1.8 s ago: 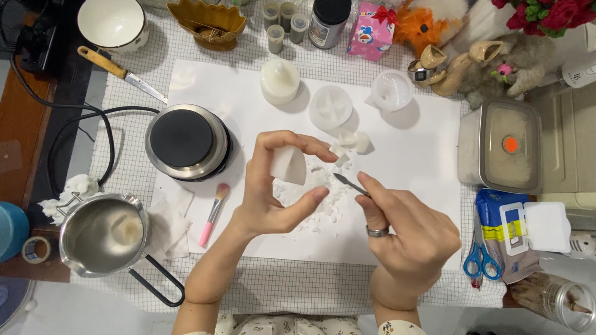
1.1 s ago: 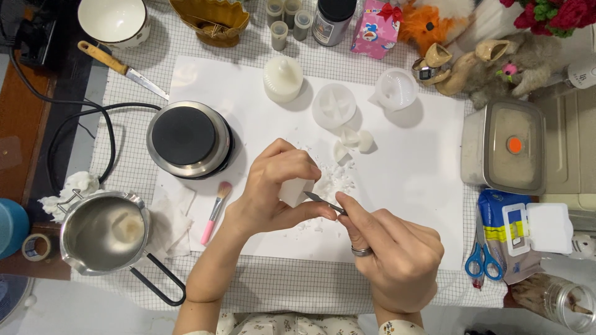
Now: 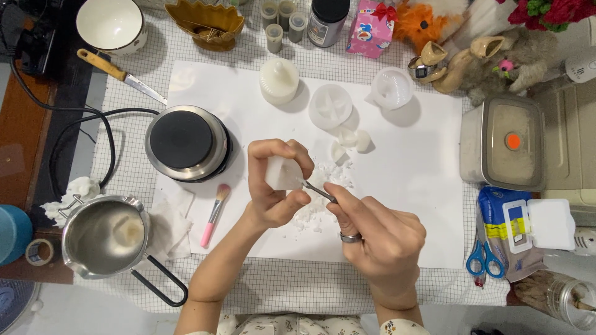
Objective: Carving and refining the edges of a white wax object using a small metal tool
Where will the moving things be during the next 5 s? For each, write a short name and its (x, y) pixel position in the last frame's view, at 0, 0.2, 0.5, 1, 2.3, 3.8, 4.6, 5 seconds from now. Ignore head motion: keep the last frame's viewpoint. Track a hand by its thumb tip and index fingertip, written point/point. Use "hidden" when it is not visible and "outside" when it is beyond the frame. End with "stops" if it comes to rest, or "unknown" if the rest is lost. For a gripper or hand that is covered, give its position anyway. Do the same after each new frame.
white wax piece: (283, 174) (287, 178) (293, 182) (299, 183) (291, 187) (305, 192) (282, 172) (287, 181)
thin metal carving tool: (326, 195) (327, 201) (330, 201) (330, 198) (329, 202) (337, 205) (325, 189) (330, 199)
left hand: (306, 198)/(290, 158) (324, 206)/(297, 162) (328, 205)/(310, 165) (324, 191)/(311, 168) (328, 209)/(305, 167) (340, 210)/(319, 176) (321, 197)/(288, 158) (326, 212)/(297, 165)
right hand: (340, 199)/(330, 185) (353, 200)/(336, 191) (370, 208)/(339, 194) (350, 202)/(337, 191) (349, 201)/(337, 191) (355, 200)/(344, 198) (341, 188)/(331, 180) (362, 200)/(338, 186)

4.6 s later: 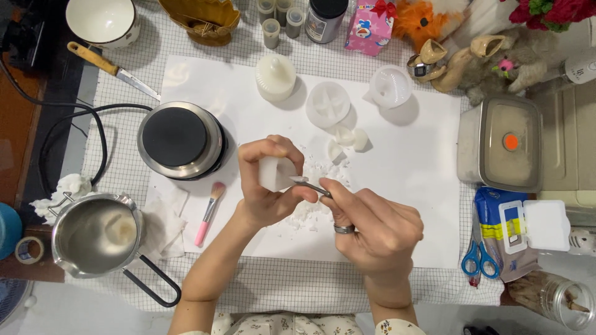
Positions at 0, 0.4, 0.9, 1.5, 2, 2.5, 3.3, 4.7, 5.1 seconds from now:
white wax piece: (277, 173) (282, 182) (291, 186) (296, 180) (262, 165) (297, 165) (301, 173) stops
thin metal carving tool: (320, 190) (326, 200) (329, 201) (325, 193) (327, 194) (332, 187) (333, 193) stops
left hand: (316, 198)/(283, 158) (321, 213)/(292, 166) (324, 203)/(306, 170) (329, 200)/(306, 164) (288, 195)/(265, 149) (287, 180)/(297, 160) (325, 185)/(307, 169) (326, 191)/(296, 166) (326, 189)/(301, 165)
right hand: (337, 189)/(327, 181) (358, 201)/(334, 187) (364, 201)/(336, 191) (366, 220)/(336, 186) (336, 196)/(335, 183) (342, 190)/(341, 179) (346, 196)/(338, 187) (359, 215)/(337, 183) (357, 237)/(337, 183)

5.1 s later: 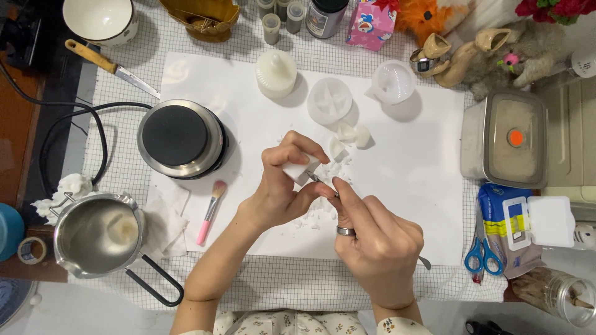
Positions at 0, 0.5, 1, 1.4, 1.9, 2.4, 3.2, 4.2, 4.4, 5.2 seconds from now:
white wax piece: (300, 170) (301, 172) (301, 174) (300, 174) (298, 181) (276, 160) (292, 171) (293, 188) (288, 177) (299, 177)
thin metal carving tool: (333, 193) (331, 193) (329, 192) (328, 190) (329, 195) (331, 185) (327, 197) (326, 196) (319, 192) (331, 197)
left hand: (328, 189)/(302, 165) (324, 183)/(302, 165) (325, 186)/(302, 168) (322, 177)/(305, 168) (320, 194)/(299, 176) (311, 175)/(275, 155) (317, 190)/(294, 167) (311, 186)/(299, 182) (306, 180)/(289, 172) (323, 193)/(298, 174)
right hand: (359, 236)/(339, 182) (361, 204)/(338, 183) (363, 221)/(336, 181) (362, 212)/(335, 180) (330, 195)/(331, 197) (334, 185)/(337, 174) (330, 199)/(331, 182) (342, 194)/(335, 185) (348, 195)/(324, 184) (362, 203)/(339, 188)

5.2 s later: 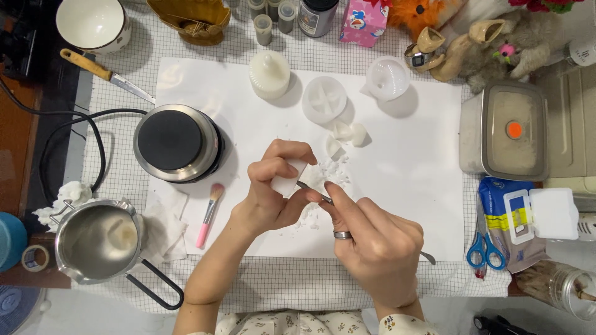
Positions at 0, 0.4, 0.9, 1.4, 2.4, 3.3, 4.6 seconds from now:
white wax piece: (289, 179) (286, 177) (287, 178) (291, 180) (287, 181) (279, 173) (282, 168)
thin metal carving tool: (323, 197) (319, 199) (318, 198) (321, 191) (315, 198) (310, 191) (309, 185)
left hand: (313, 193)/(287, 176) (308, 195)/(285, 174) (306, 191)/(288, 175) (302, 184)/(293, 177) (302, 198)/(287, 179) (291, 190)/(277, 172) (296, 181)/(279, 167)
right hand: (354, 202)/(331, 188) (361, 226)/(329, 191) (355, 229)/(327, 187) (326, 195)/(325, 185) (338, 201)/(323, 191) (321, 192)/(311, 183) (318, 185)/(311, 175)

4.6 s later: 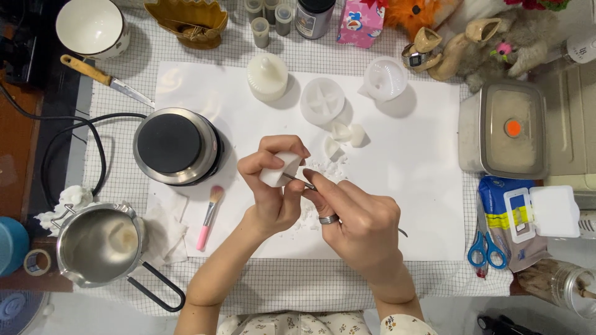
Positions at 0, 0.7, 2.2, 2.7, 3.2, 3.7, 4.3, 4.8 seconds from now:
white wax piece: (280, 169) (274, 171) (265, 170) (268, 159) (272, 156) (286, 158) (297, 168) (289, 187)
thin metal carving tool: (308, 186) (301, 184) (326, 184) (326, 177) (353, 181) (410, 173) (433, 216) (407, 236)
left hand: (294, 182)/(277, 168) (287, 184)/(273, 165) (315, 178)/(261, 163) (315, 164)/(266, 151) (306, 162)/(263, 145) (287, 155)/(304, 120) (328, 193)/(328, 134) (319, 189)/(316, 169)
right hand: (317, 186)/(310, 175) (306, 186)/(302, 186) (327, 186)/(329, 170) (336, 184)/(330, 165) (365, 189)/(358, 169) (419, 181)/(411, 143) (411, 215)/(373, 177) (356, 226)/(359, 210)

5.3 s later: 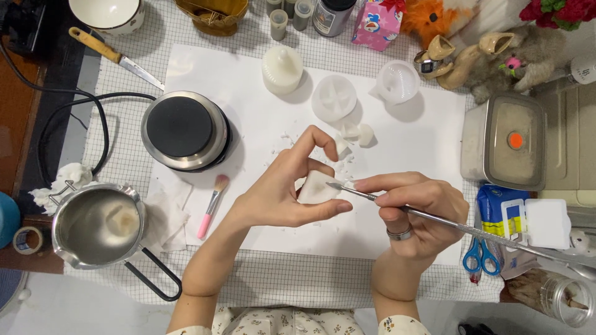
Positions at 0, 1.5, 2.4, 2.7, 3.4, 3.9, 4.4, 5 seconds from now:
white wax piece: (318, 188) (289, 183) (297, 190) (298, 191) (293, 168) (295, 180) (299, 188) (290, 179)
thin metal carving tool: (438, 220) (418, 225) (405, 235) (407, 235) (394, 233) (402, 212) (413, 224) (390, 256)
left hand: (351, 207)/(328, 165) (244, 185)/(308, 182) (271, 182)/(310, 195) (271, 179)/(310, 197) (269, 138)/(304, 173) (272, 158)/(305, 185) (278, 168)/(311, 197) (266, 155)/(299, 184)
right hand: (386, 206)/(385, 199) (370, 231)/(365, 221) (351, 230)/(353, 218) (349, 229)/(350, 217) (337, 212)/(343, 203) (350, 211)/(350, 200) (347, 217)/(347, 209) (354, 241)/(362, 229)

